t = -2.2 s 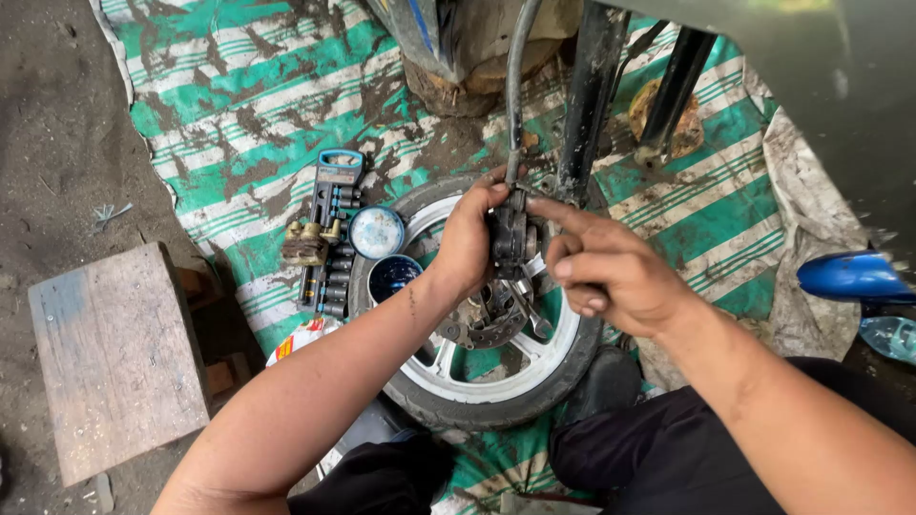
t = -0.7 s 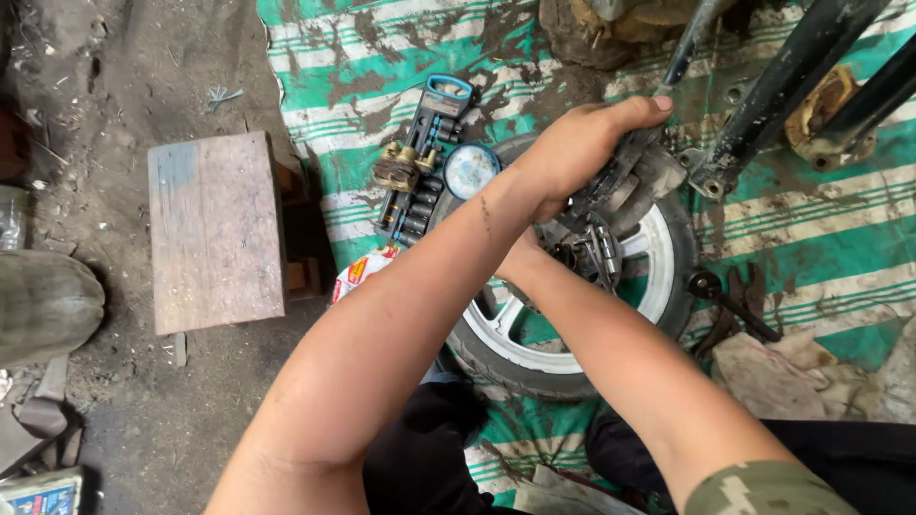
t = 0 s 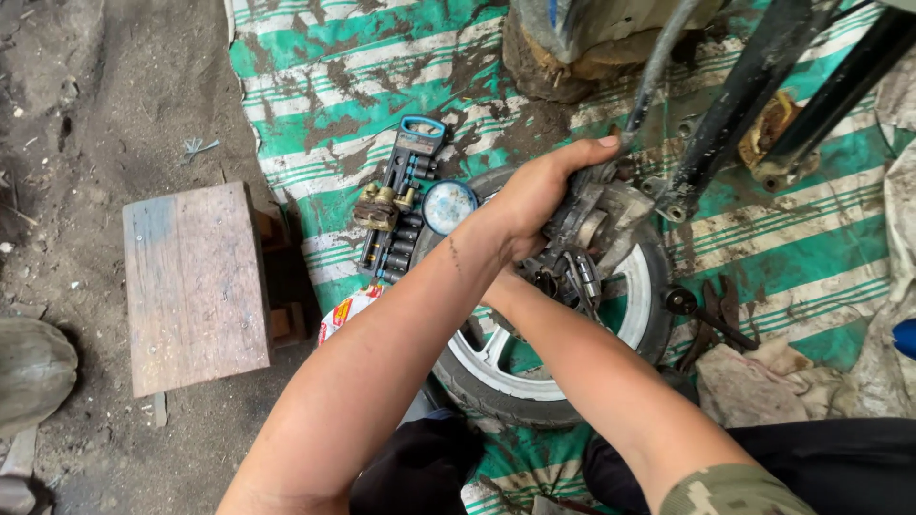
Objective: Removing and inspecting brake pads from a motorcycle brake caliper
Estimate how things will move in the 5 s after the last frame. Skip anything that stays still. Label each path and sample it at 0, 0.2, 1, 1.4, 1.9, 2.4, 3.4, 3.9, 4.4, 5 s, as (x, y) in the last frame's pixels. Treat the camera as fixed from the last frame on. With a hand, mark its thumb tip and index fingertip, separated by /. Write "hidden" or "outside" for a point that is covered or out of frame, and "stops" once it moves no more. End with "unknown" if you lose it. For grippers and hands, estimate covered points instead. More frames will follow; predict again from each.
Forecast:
left hand: (611, 136)/(615, 173) (606, 143)/(613, 174) (612, 168)/(621, 176) stops
right hand: (479, 343)/(479, 319) (492, 349)/(492, 323) (717, 283)/(663, 206) (694, 284)/(652, 205) (714, 288)/(670, 205) (707, 291)/(654, 199) (660, 305)/(634, 194) (667, 294)/(644, 202) (645, 294)/(640, 206) (657, 279)/(636, 194)

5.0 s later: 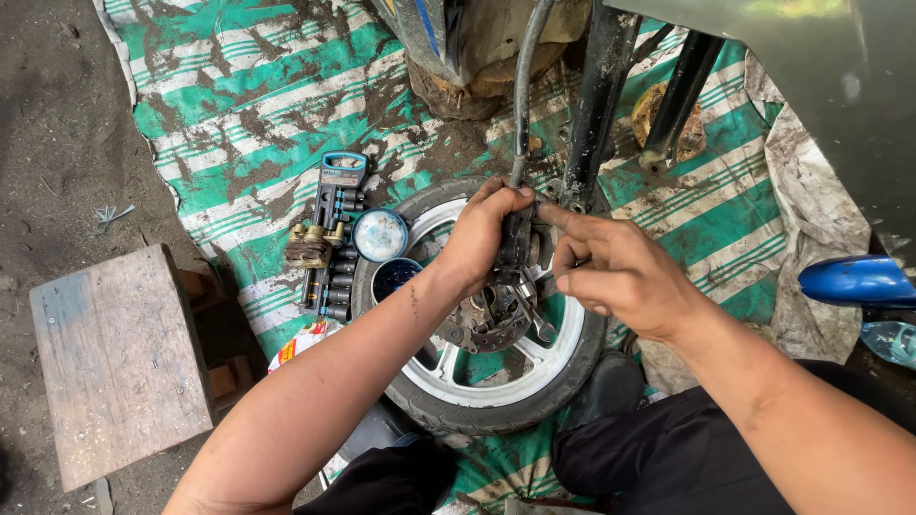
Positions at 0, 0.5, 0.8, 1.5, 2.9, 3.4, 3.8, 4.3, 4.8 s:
black brake caliper on hose: (517, 240) (516, 239) (513, 235) (515, 235) (512, 237) (514, 233) (518, 242) (495, 228) (482, 168)
left hand: (521, 192)/(522, 191) (520, 193)/(522, 191) (516, 192)/(519, 192) (517, 190)/(521, 192) (512, 185)/(514, 188) (512, 185)/(521, 192) (514, 188)/(523, 192) (516, 175)/(502, 171) (506, 172)/(482, 140)
right hand: (569, 284)/(542, 211) (585, 277)/(537, 212) (598, 271)/(542, 209) (599, 273)/(546, 206) (572, 278)/(528, 207) (667, 250)/(571, 200) (615, 278)/(540, 203) (564, 379)/(528, 370) (519, 305)/(540, 274)

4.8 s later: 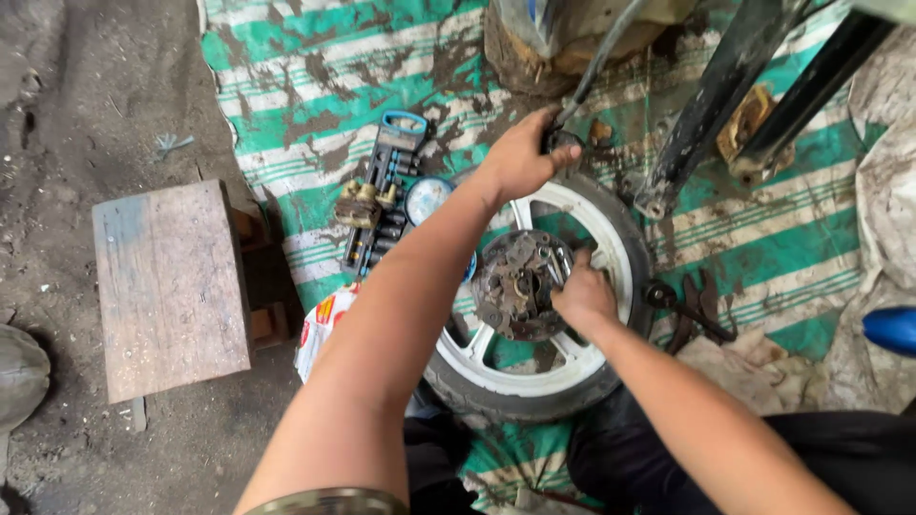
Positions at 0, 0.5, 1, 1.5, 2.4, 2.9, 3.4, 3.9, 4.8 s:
black brake caliper on hose: (558, 140) (578, 106) stops
metal caliper bracket with slide pins: hidden hidden (520, 189) (418, 156) (479, 167) (640, 260) (663, 313) (652, 307) (650, 292)
left hand: (578, 149)/(556, 111) (521, 181)/(517, 166) (514, 217)/(518, 207) (433, 154)/(435, 167) (498, 178)/(489, 171) (599, 303)/(609, 275) (623, 348)/(629, 324) (606, 345)/(626, 297) (611, 327)/(633, 295)
right hand: (557, 289)/(585, 262) (563, 270)/(594, 250) (518, 220)/(540, 164) (482, 270)/(483, 241) (448, 298)/(444, 279) (765, 411)/(760, 305) (739, 435)/(721, 359) (701, 398)/(722, 338) (725, 440)/(718, 315)

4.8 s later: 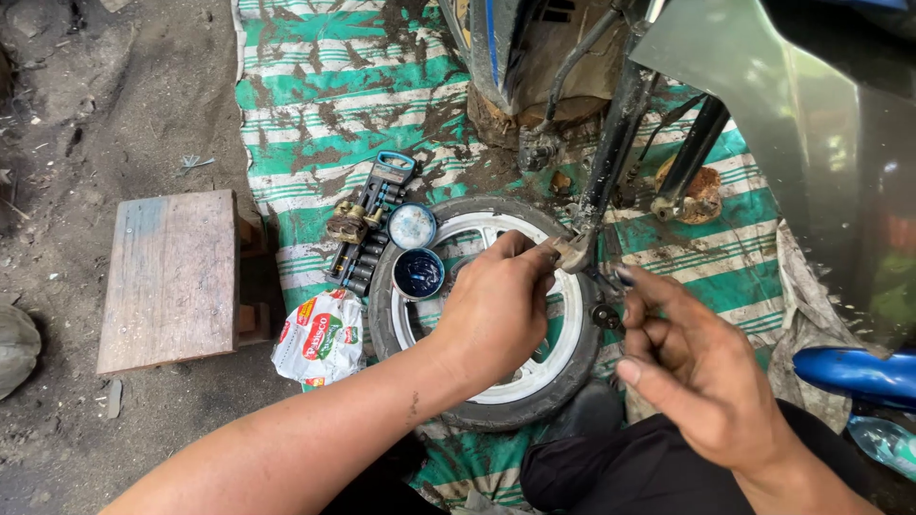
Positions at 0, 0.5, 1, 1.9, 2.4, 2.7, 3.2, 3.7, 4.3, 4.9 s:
metal caliper bracket with slide pins: (570, 256) (572, 264) (581, 273) (555, 258) (548, 250) (559, 253) (546, 274) (563, 310) (551, 295) (545, 282)
left hand: (540, 283)/(558, 261) (538, 285)/(571, 246) (543, 292)/(578, 240) (526, 286)/(540, 270) (523, 281)/(535, 260) (531, 274)/(559, 238) (545, 291)/(548, 295) (572, 328)/(574, 332) (542, 323)/(547, 327) (558, 286)/(578, 271)
right hand: (630, 376)/(622, 277) (623, 357)/(630, 276) (601, 371)/(588, 305) (621, 329)/(621, 283) (592, 341)/(577, 281) (572, 361)/(593, 267) (618, 384)/(613, 282) (614, 336)/(608, 241) (637, 330)/(601, 291) (653, 394)/(607, 283)

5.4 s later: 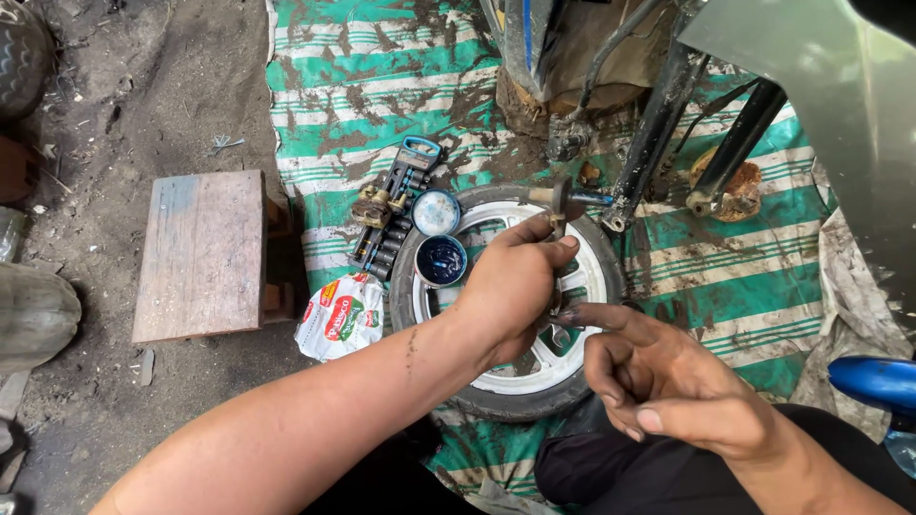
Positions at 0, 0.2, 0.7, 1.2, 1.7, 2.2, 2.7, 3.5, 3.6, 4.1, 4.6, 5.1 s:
metal caliper bracket with slide pins: (557, 236) (566, 241) (569, 228) (556, 214) (574, 221) (563, 225) (593, 242) (570, 238) (562, 240) (559, 242) (567, 252) (589, 273)
left hand: (566, 246)/(581, 231) (571, 251)/(588, 236) (572, 242)/(585, 229) (560, 233)/(566, 211) (570, 240)/(576, 208) (565, 239)/(568, 211) (598, 257)/(627, 215) (573, 245)/(584, 230) (568, 240)/(585, 229) (575, 231)/(584, 230) (580, 240)/(596, 230) (603, 291)/(605, 271)
right hand: (651, 420)/(573, 313) (636, 427)/(567, 327) (618, 387)/(597, 299) (593, 374)/(588, 325) (566, 392)/(577, 309) (573, 378)/(586, 305) (633, 420)/(585, 370) (616, 351)/(572, 322) (624, 359)/(581, 330) (622, 430)/(593, 324) (637, 391)/(604, 307) (651, 314)/(648, 241)

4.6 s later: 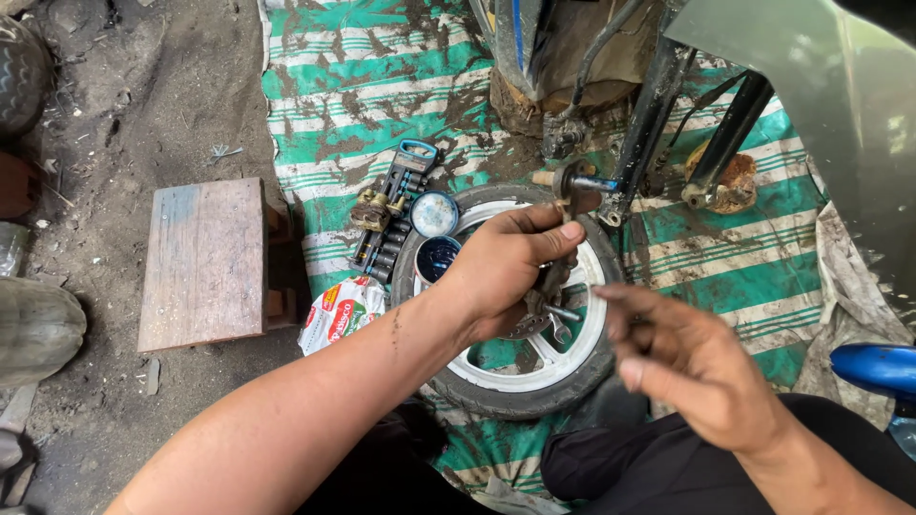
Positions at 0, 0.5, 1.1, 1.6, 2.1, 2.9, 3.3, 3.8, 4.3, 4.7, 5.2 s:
black brake caliper on hose: (564, 134) (564, 134) (564, 134) (557, 139) (564, 203) (592, 224) (593, 220) (596, 221) (599, 217) stops
metal caliper bracket with slide pins: (558, 243) (580, 264) (664, 315) (640, 342) (695, 279) (659, 245) (658, 240) (653, 238) stops
left hand: (570, 231)/(586, 220) (594, 281)/(596, 260) (499, 257)/(486, 211) (559, 175)/(548, 128) (563, 188)/(583, 207) (593, 187)/(606, 209) (593, 183)/(612, 203) (597, 184)/(613, 204) (602, 191)/(614, 196) (608, 185)/(612, 175) (612, 184)/(615, 174)
right hand: (631, 378)/(596, 297) (642, 301)/(637, 229) (681, 339)/(693, 262) (659, 358)/(651, 296) (715, 313)/(726, 211) (665, 270)/(699, 204) (661, 263)/(701, 205) (662, 257)/(697, 203) (661, 254)/(689, 203) (664, 255)/(696, 204) (655, 254)/(694, 210)

